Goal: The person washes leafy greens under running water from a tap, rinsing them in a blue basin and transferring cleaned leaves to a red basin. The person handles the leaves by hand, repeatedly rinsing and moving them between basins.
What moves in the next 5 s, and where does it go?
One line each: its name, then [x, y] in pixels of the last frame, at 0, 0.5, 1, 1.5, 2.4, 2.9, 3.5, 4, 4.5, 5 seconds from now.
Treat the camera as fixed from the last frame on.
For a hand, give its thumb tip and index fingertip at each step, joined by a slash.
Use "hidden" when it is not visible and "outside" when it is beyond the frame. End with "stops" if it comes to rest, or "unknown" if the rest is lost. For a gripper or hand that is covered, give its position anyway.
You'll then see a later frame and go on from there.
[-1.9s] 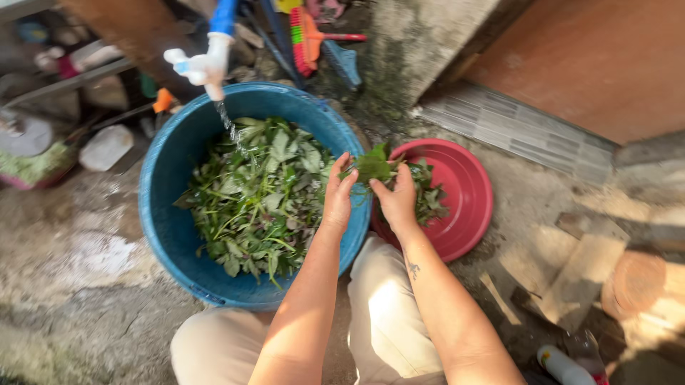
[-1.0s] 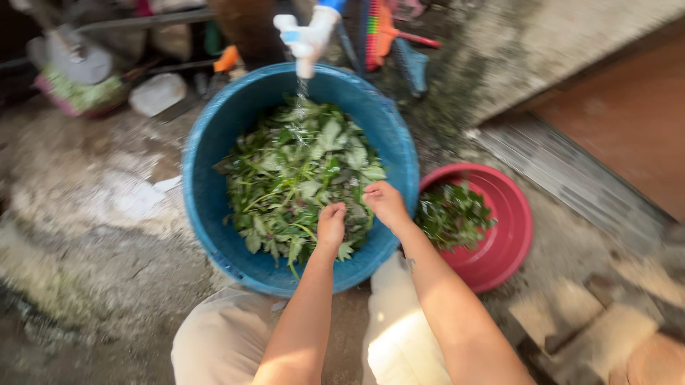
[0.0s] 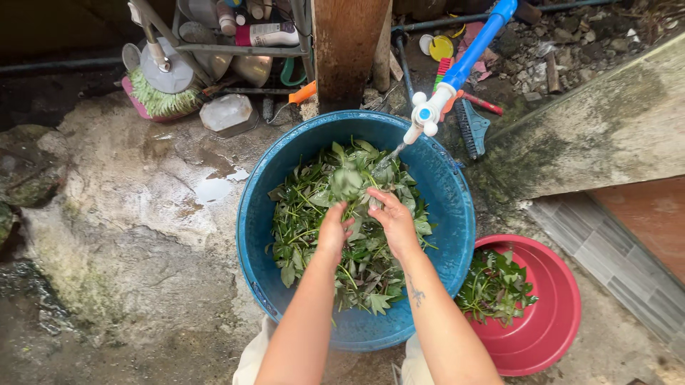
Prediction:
handful of leafy green sprigs: [353, 186] [358, 174] [361, 180] [375, 171] [383, 192] [363, 177] [346, 168] [336, 171] [327, 164] [353, 152]
left hand: [338, 206]/[344, 202] [365, 183]/[366, 182] [344, 178]/[343, 167] [368, 185]/[370, 180] [379, 200]/[384, 206] [360, 175]/[365, 169] [338, 164]/[343, 158] [332, 164]/[341, 158] [321, 165]/[328, 158] [347, 156]/[359, 149]
right hand: [371, 209]/[368, 191] [367, 212]/[366, 193] [394, 183]/[396, 170] [406, 175]/[398, 161] [390, 179]/[390, 171] [379, 184]/[378, 169] [380, 194]/[382, 188] [397, 187]/[394, 185] [391, 190]/[390, 188] [366, 198]/[367, 198]

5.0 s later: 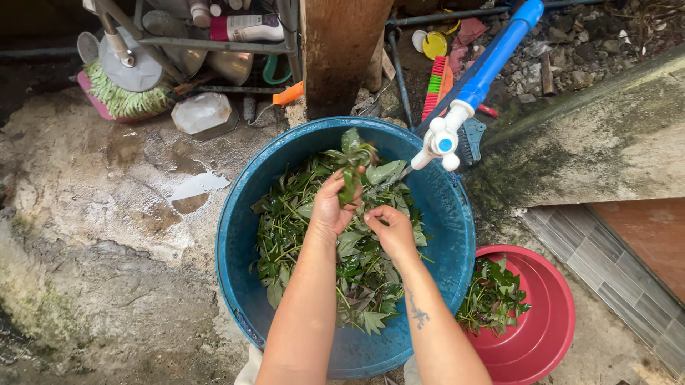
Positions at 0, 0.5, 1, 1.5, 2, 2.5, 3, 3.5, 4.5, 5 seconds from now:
handful of leafy green sprigs: [352, 169] [359, 162] [354, 165] [350, 167] [376, 166] [375, 169] [390, 189] [389, 193] [393, 194] [388, 195]
left hand: [347, 175]/[360, 167] [356, 162]/[369, 156] [349, 165]/[357, 158] [344, 178]/[351, 169] [376, 181]/[376, 168] [374, 182]/[370, 170] [382, 199]/[381, 186] [386, 206]/[379, 185] [368, 191]/[379, 184] [363, 201]/[376, 204]
right hand: [366, 217]/[367, 217] [395, 200]/[391, 200] [413, 197]/[411, 199] [436, 193]/[437, 193] [376, 207]/[377, 205] [370, 212]/[377, 205] [400, 194]/[395, 192] [383, 200]/[389, 190] [392, 197]/[395, 189] [416, 190]/[400, 188]

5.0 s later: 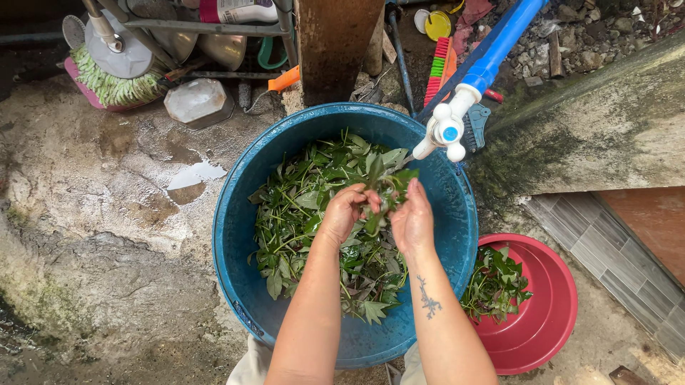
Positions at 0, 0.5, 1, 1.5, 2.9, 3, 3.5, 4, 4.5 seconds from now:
handful of leafy green sprigs: [386, 186] [385, 178] [379, 185] [374, 164] [544, 310] [528, 302] hidden hidden hidden
bunch of long-stemmed green leaves: hidden hidden hidden hidden hidden hidden hidden [357, 231] [359, 194]
left hand: [362, 194]/[374, 196] [370, 190]/[371, 183] [361, 188]/[366, 178] [356, 175]/[359, 167] [528, 304]/[525, 299] [506, 286]/[507, 284] [348, 234]/[348, 239] [334, 232]/[337, 234] [337, 210]/[349, 210]
right hand: [415, 181]/[399, 179] [388, 189]/[390, 169] [378, 193]/[378, 182] [372, 171]/[375, 157] [577, 332]/[576, 327] [564, 314]/[563, 307] [385, 224]/[387, 216] [375, 227]/[380, 220] [383, 210]/[384, 205]

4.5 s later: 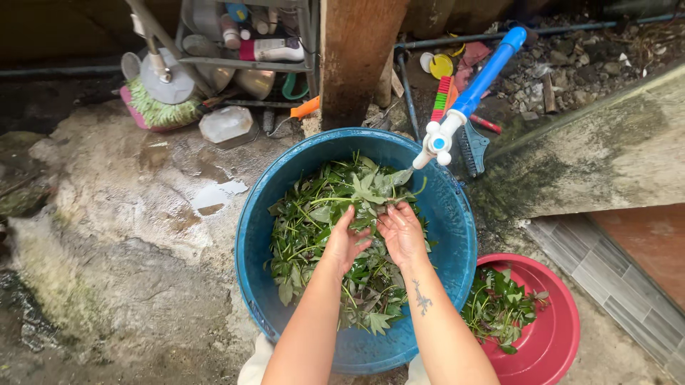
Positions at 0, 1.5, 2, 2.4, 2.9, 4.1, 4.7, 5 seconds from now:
bunch of long-stemmed green leaves: [370, 195] [372, 189] [372, 188] [376, 189] [374, 187] [377, 189] [380, 187] [386, 188]
left hand: [351, 207]/[361, 211] [365, 194]/[361, 190] [360, 192]/[363, 187] [362, 192]/[372, 194] [349, 187]/[356, 187] [363, 192]/[367, 188] [372, 194]/[375, 193] [375, 195]/[376, 181]
right hand: [391, 209]/[392, 205] [387, 198]/[389, 193] [393, 197]/[391, 182] [380, 201]/[384, 186] [400, 188]/[400, 192] [398, 189]/[397, 191] [394, 192]/[397, 187] [400, 187]/[399, 187]

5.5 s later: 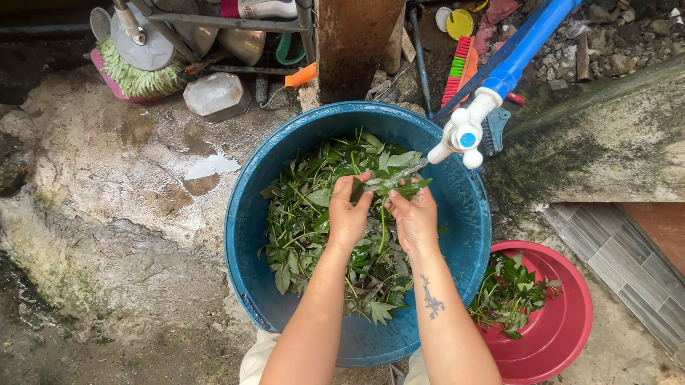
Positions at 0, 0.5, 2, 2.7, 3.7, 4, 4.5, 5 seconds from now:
bunch of long-stemmed green leaves: [387, 187] [381, 188] [391, 187] [393, 185] [410, 187] [402, 185] stops
left hand: [369, 194]/[369, 176] [376, 190]/[375, 181] [381, 194]/[382, 193] [382, 191]/[376, 175] [364, 188]/[357, 168] [361, 179]/[369, 171] [375, 183]/[380, 173] [379, 183]/[382, 184]
right hand: [392, 191]/[403, 180] [386, 192]/[394, 181] [383, 199]/[397, 179] [412, 184]/[413, 175] [400, 188]/[413, 176] [383, 199]/[402, 176] [406, 188]/[412, 176] [414, 184]/[421, 177]

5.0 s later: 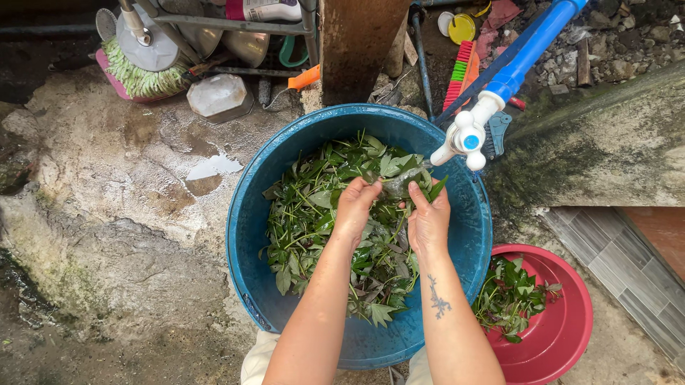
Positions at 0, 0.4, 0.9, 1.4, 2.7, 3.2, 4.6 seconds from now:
bunch of long-stemmed green leaves: [405, 185] [410, 186] [426, 183] [425, 188] [407, 183] [419, 190] hidden
left hand: [379, 182]/[382, 184] [360, 178]/[351, 170] [367, 184]/[390, 193] [361, 178]/[367, 181] [394, 195]/[376, 159] [393, 217]/[378, 156] [369, 240]/[368, 236]
right hand: [414, 184]/[421, 178] [416, 185]/[423, 174] [431, 187]/[432, 174] [428, 187]/[435, 178] [406, 193]/[411, 182] [416, 201]/[430, 188] [407, 239]/[408, 232]

